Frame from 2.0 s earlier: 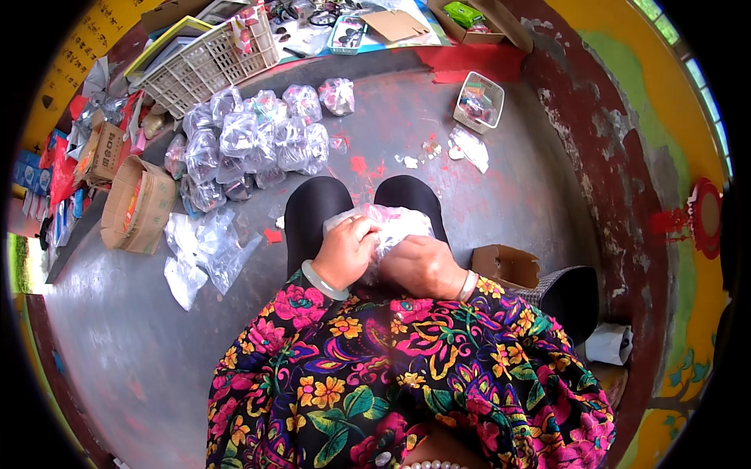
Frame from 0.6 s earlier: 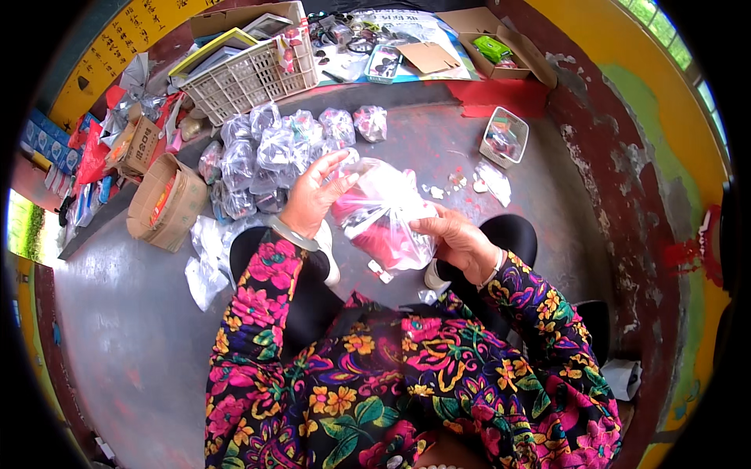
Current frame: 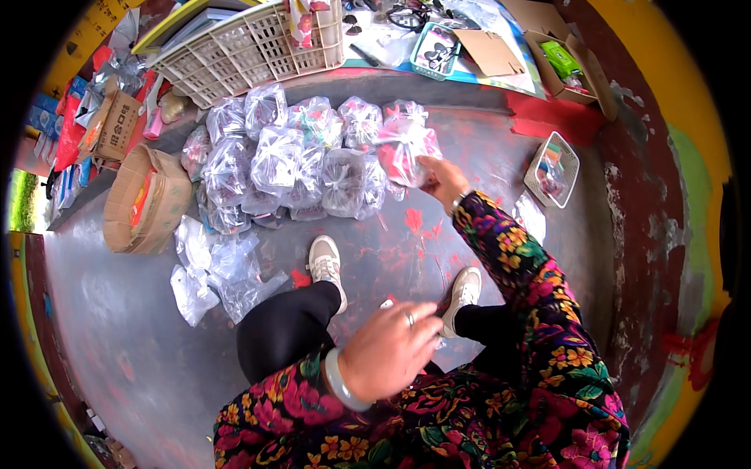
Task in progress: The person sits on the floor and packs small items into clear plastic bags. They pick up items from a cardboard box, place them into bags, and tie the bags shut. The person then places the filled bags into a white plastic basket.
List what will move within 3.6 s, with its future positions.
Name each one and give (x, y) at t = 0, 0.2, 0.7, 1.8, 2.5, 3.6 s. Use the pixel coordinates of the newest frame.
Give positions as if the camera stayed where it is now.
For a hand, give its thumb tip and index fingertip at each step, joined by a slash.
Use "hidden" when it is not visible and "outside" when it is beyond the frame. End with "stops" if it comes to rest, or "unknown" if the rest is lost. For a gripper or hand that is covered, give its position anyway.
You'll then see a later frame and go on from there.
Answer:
tied clear bag of pink and white items: (407, 152) (369, 117) (356, 128) (368, 125) (356, 113) (383, 121)
left hand: (435, 346)/(440, 324) (428, 338)/(437, 313) (450, 336)/(454, 315) (415, 322)/(416, 297) (411, 328)/(414, 302) (430, 264)/(432, 252)
right hand: (422, 158)/(420, 160) (381, 119)/(383, 121) (444, 146)/(444, 149) (386, 118)/(389, 108) (366, 143)/(365, 145) (539, 199)/(550, 199)

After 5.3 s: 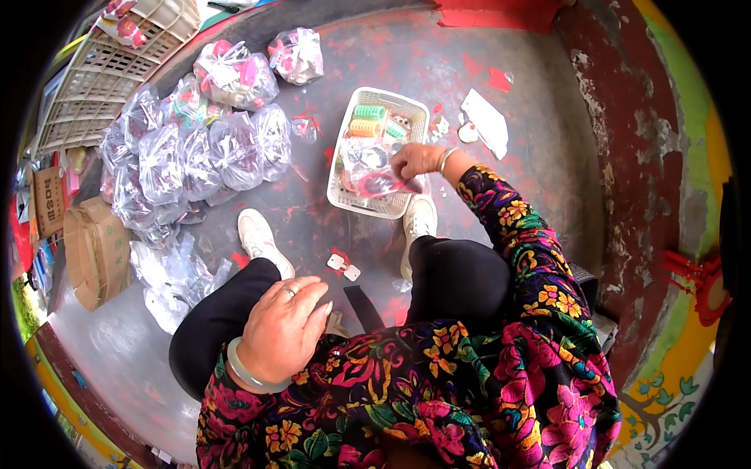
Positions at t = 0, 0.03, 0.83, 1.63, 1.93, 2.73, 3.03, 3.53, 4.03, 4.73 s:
small clear zip pouch of dark items: (378, 170) (379, 168) (378, 182) (375, 175) (410, 78) (342, 69) outside outside stops
left hand: (324, 307)/(324, 287) (325, 308)/(324, 286) (326, 308)/(323, 287) (326, 306)/(324, 286) (328, 306)/(326, 286) (329, 327)/(329, 304) (327, 326)/(328, 299) (340, 323)/(335, 308) (167, 352)/(173, 346) (230, 305)/(231, 303)
right hand: (407, 177)/(401, 179) (408, 171)/(402, 172) (402, 176)/(388, 162) (402, 170)/(388, 153) (404, 111)/(397, 100) (341, 98)/(341, 86) outside (303, 202)/(297, 201) (357, 285)/(355, 271) (340, 273)/(339, 260)

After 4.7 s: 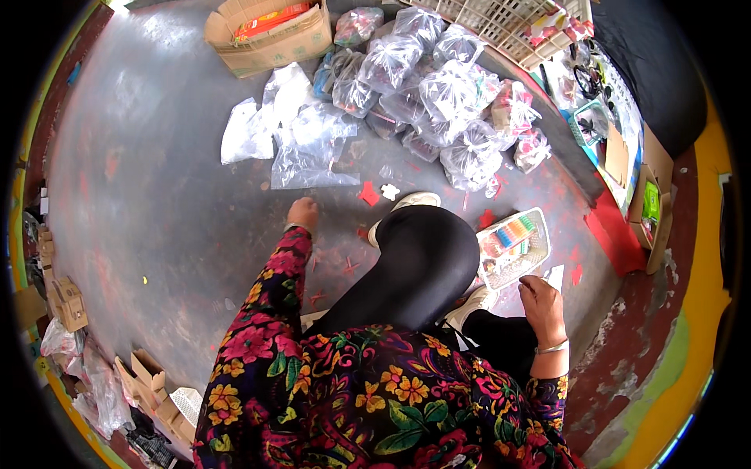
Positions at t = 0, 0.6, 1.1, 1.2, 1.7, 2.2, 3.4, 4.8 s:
empty clear plastic bag: (312, 137) (321, 131) (315, 133) (309, 142) (446, 156) (608, 272) (604, 322) (594, 272)
left hand: (313, 204)/(311, 203) (327, 157)/(320, 147) (316, 156)/(316, 154) (314, 165)/(314, 164) (404, 128)/(421, 129) (610, 205)/(613, 212) (586, 200)/(585, 194) (596, 213)/(597, 225)
right hand: (526, 287)/(526, 280) (528, 288)/(527, 284) (519, 282)/(520, 276) (519, 284)/(520, 278) (519, 258)/(536, 213) (597, 282)/(591, 278) (622, 282)/(612, 275) (581, 278)/(603, 253)

